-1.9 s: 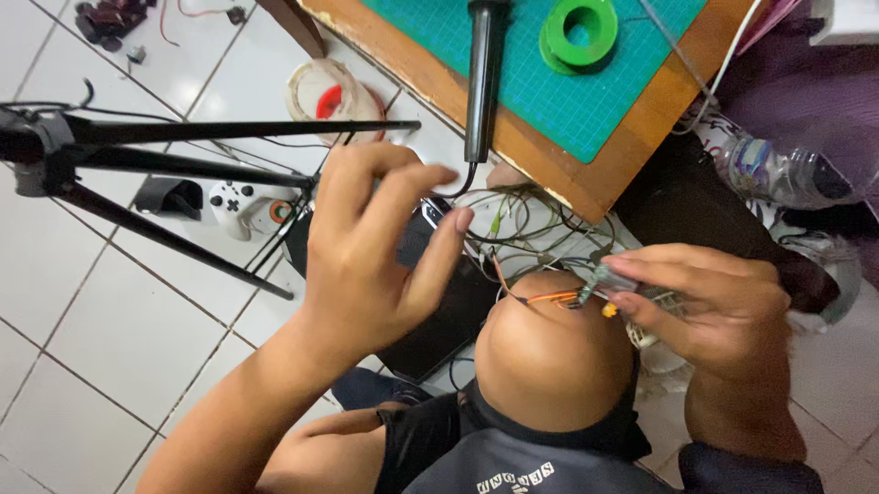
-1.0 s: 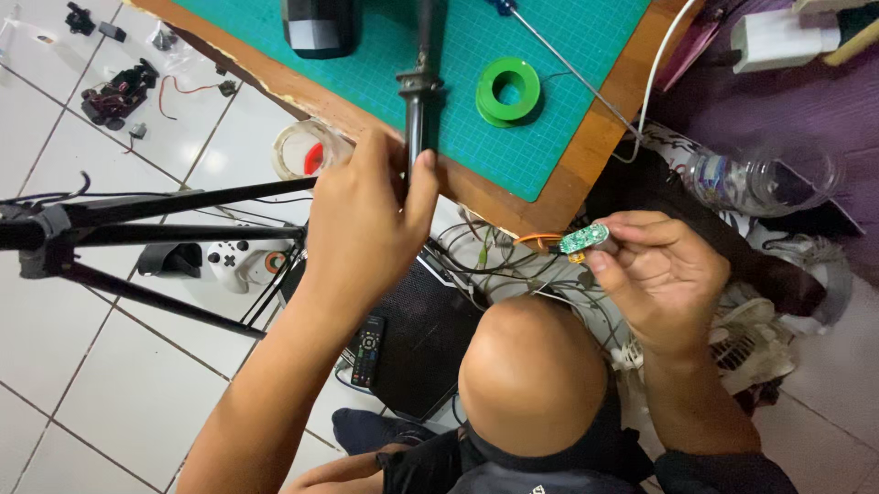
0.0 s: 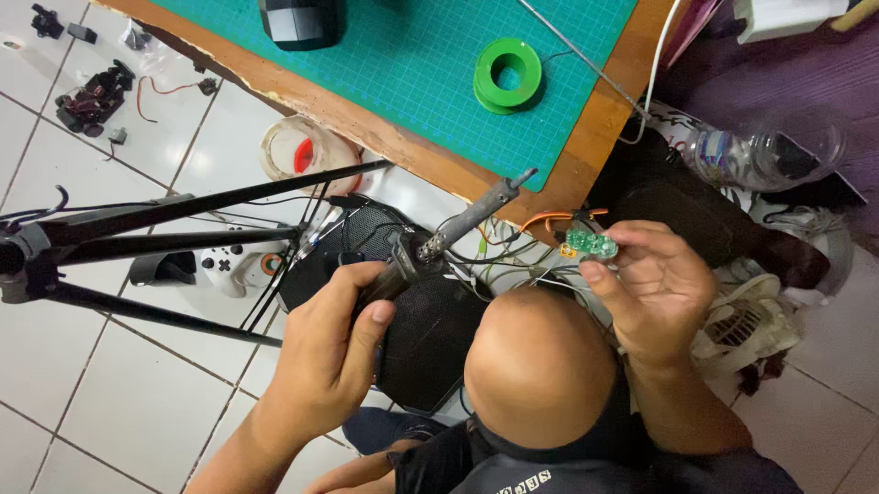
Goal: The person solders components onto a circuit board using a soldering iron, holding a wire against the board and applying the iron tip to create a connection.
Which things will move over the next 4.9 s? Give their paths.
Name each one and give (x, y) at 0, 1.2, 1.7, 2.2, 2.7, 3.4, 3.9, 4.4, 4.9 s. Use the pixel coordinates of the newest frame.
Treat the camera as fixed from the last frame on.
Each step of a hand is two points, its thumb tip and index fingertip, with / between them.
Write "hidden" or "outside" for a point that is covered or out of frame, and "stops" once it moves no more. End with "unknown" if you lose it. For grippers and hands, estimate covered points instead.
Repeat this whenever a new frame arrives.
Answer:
black soldering iron: (416, 258) (393, 238) (380, 229) (394, 237) (417, 310) (422, 290) (429, 282) (439, 283) (441, 283)
small green circuit board with motor and orange wires: (589, 244) (461, 295) (463, 289) (492, 285) (583, 231) (562, 234) (553, 215) (541, 220) (544, 228)
left hand: (384, 301)/(389, 276) (457, 332)/(432, 305) (458, 318)/(415, 303) (448, 319)/(434, 289) (406, 341)/(389, 303) (422, 319)/(402, 291) (419, 309)/(405, 290) (423, 300)/(413, 319) (425, 299)/(418, 312)
right hand: (593, 264)/(619, 234) (492, 291)/(477, 253) (489, 315)/(464, 244) (504, 307)/(484, 235) (586, 251)/(592, 174) (582, 221)/(579, 190) (571, 203)/(565, 181) (557, 213)/(551, 186) (563, 227)/(558, 199)

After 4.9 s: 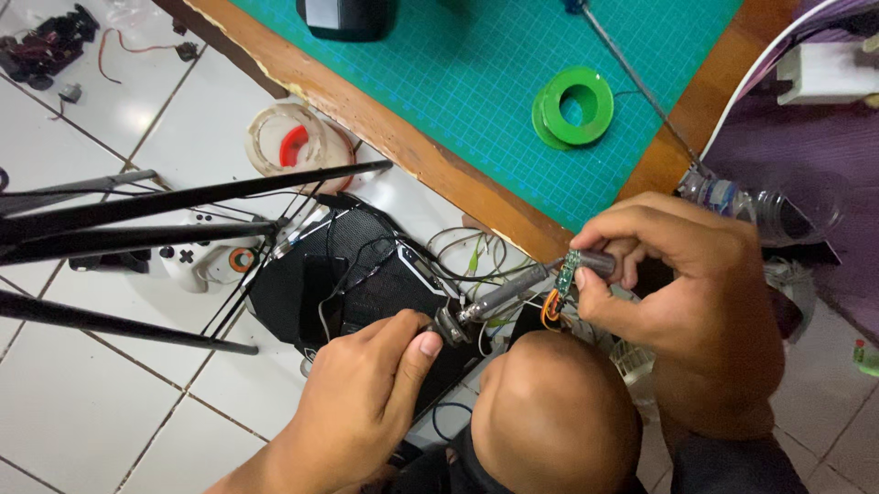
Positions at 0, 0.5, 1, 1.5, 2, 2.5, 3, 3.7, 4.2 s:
black soldering iron: (453, 322) (458, 302) (450, 298) (458, 314) (485, 326) (445, 292) (404, 316) (293, 415) (378, 343)
small green circuit board with motor and orange wires: (567, 273) (571, 263) (716, 193) (673, 252) (645, 261) (594, 311) (471, 326) (381, 387) (538, 296)
left hand: (431, 336)/(420, 347) (453, 335)/(437, 335) (461, 339)/(433, 340) (463, 351)/(435, 346) (479, 360)/(461, 341) (489, 341)/(461, 325) (478, 365)/(449, 343) (372, 446)/(350, 424) (425, 376)/(408, 363)
right hand: (587, 274)/(586, 246) (587, 268)/(584, 231) (725, 224)/(762, 178) (649, 266)/(704, 252) (628, 270)/(678, 267) (617, 318)/(613, 279) (493, 325)/(475, 287) (409, 365)/(396, 322) (547, 285)/(526, 256)

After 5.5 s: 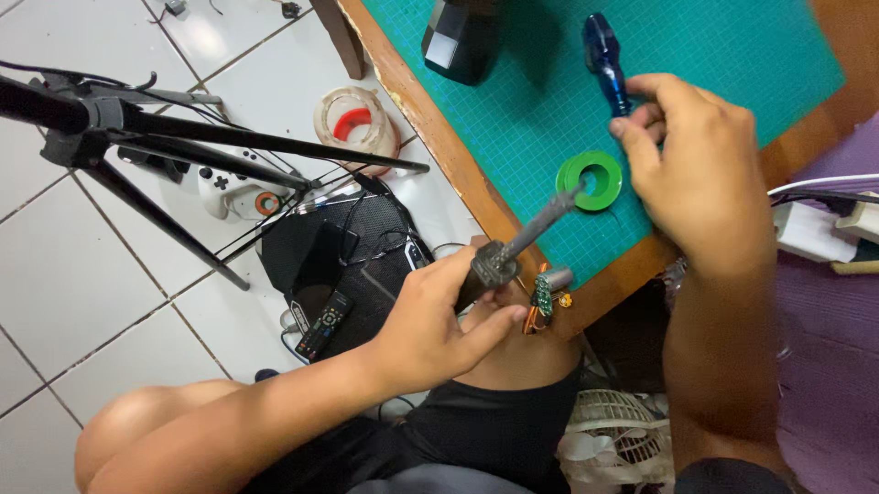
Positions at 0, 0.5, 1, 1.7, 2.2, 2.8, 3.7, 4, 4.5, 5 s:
black soldering iron: (494, 263) (502, 260) (513, 259) (466, 277) (460, 290) (467, 297) (475, 284) (478, 282) (485, 278) (491, 275)
small green circuit board with motor and orange wires: (545, 292) (543, 294) (548, 294) (542, 315) (542, 343) (551, 344) (550, 311) (558, 297) (567, 296) (569, 296)
blue-handled screwdriver: (621, 113) (761, 291) (710, 312) (606, 301) (611, 357) (631, 351) (760, 391) (714, 338) (692, 355) (701, 349)
left hand: (516, 314)/(500, 287) (554, 330)/(531, 259) (562, 327)/(536, 259) (531, 334)/(526, 307) (526, 347)/(487, 332) (534, 351)/(491, 351) (540, 325)/(526, 318) (549, 310)/(545, 288) (559, 312)/(545, 293) (564, 310)/(546, 296)
right hand: (616, 120)/(634, 84) (828, 266)/(817, 232) (778, 308)/(794, 280) (552, 341)/(573, 294) (539, 371)/(589, 330) (561, 362)/(592, 332) outside/(857, 464) outside/(828, 415) (832, 484)/(825, 475) (809, 455)/(816, 447)

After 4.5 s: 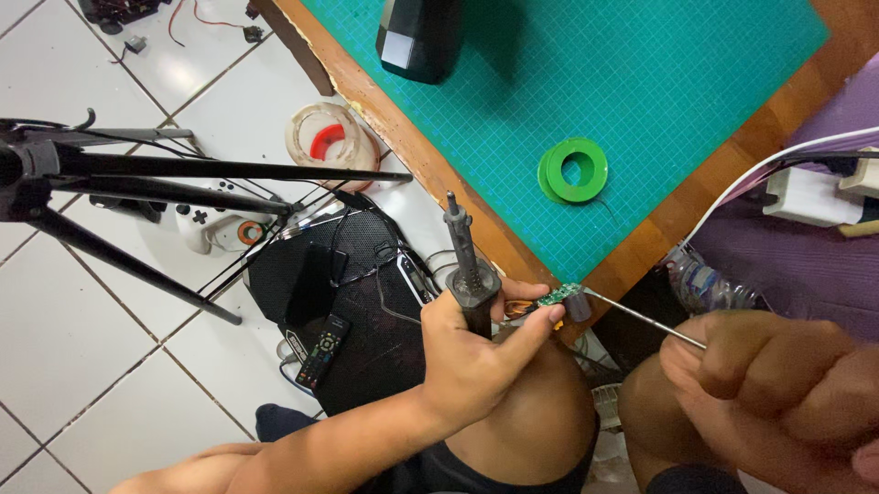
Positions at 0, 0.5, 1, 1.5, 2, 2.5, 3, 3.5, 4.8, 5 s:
black soldering iron: (472, 284) (479, 281) (480, 282) (487, 282) (492, 288) (482, 299) (453, 295) (487, 284) stops
small green circuit board with motor and orange wires: (560, 295) (563, 295) (562, 298) (559, 302) (554, 303) (537, 306) (572, 313) (528, 314) stops
blue-handled screwdriver: (694, 342) (702, 335) (684, 309) (672, 297) (673, 291) (663, 299) (698, 326) (682, 311) (638, 302) (665, 314)
left hand: (554, 313)/(537, 294) (558, 311)/(538, 297) (560, 315)/(537, 299) (563, 317)/(532, 305) (562, 316)/(531, 307) (544, 332)/(514, 309) (470, 338)/(451, 321) (527, 342)/(502, 314) (528, 340)/(507, 322) (527, 340)/(505, 322)
right hand: (854, 471)/(845, 462) (827, 442)/(831, 430) (847, 397)/(869, 371) outside/(856, 332) outside/(798, 346) outside/(810, 371) outside/(850, 419) outside/(844, 399) outside/(785, 375) outside/(825, 400)

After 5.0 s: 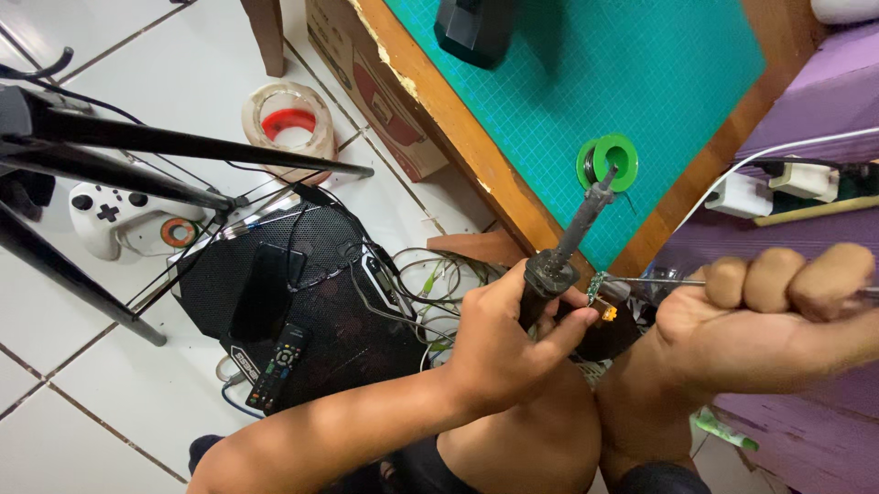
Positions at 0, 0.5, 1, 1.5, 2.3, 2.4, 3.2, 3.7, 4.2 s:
black soldering iron: (551, 272) (519, 255) (468, 304) (471, 302) (462, 288) (463, 286) (460, 284) (461, 283) (441, 275)
small green circuit board with motor and orange wires: (596, 288) (589, 290) (592, 298) (587, 296) (593, 303) (594, 303) (608, 313) (610, 313) (613, 308)
blue-handled screwdriver: (700, 283) (702, 290) (716, 312) (710, 310) (723, 317) (723, 317) (746, 333) (739, 324) (725, 315)
left hand: (592, 314)/(570, 300) (516, 284)/(498, 278) (453, 320)/(429, 339) (454, 319)/(426, 340) (447, 300)/(408, 331) (445, 298)/(404, 327) (438, 295)/(405, 328) (442, 291)/(406, 327) (428, 280)/(361, 340)
right hand: outside/(821, 328) outside/(818, 337) outside/(812, 371) (851, 353)/(797, 368) outside/(814, 376) (843, 345)/(811, 377) (856, 362)/(827, 394) (832, 360)/(832, 390) (797, 331)/(816, 373)

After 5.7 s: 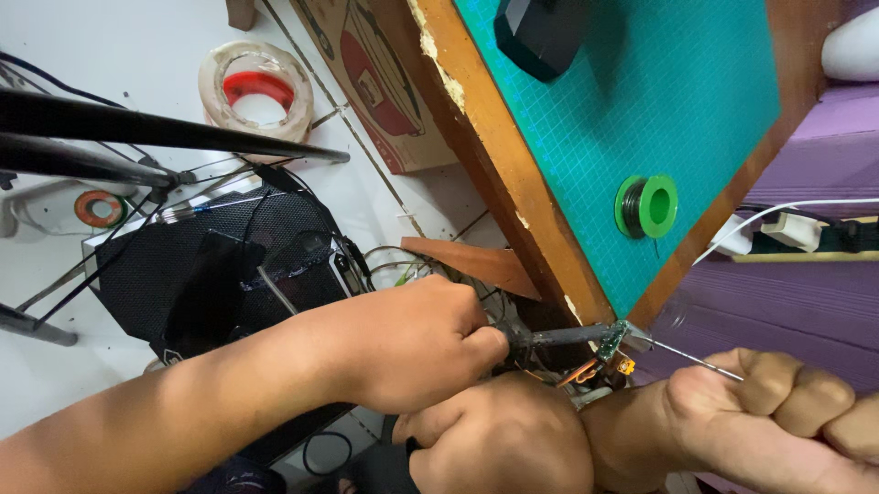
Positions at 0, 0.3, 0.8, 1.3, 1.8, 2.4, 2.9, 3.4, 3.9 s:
black soldering iron: (516, 342) (515, 340) (508, 340) (508, 337) (509, 342) (512, 326) (521, 306) (603, 313) (633, 315)
small green circuit board with motor and orange wires: (613, 342) (608, 339) (603, 340) (604, 336) (606, 339) (610, 336) (598, 344) (595, 341) (603, 340)
blue-handled screwdriver: (735, 376) (731, 376) (725, 376) (721, 362) (728, 370) (730, 360) (716, 367) (709, 360) (672, 336)
left hand: (490, 348)/(452, 375) (482, 349)/(449, 367) (484, 345)/(456, 370) (476, 347)/(445, 361) (471, 356)/(444, 370) (497, 333)/(447, 395) (504, 348)/(472, 365) (594, 382)/(555, 334) (620, 357)/(595, 329)
right hand: (842, 418)/(813, 437) (824, 424)/(800, 440) (819, 446)/(779, 444) (582, 476)/(604, 468) (579, 483)/(596, 468) (604, 485)/(607, 459) (868, 447)/(784, 432) (859, 413)/(783, 409) (813, 413)/(782, 382)

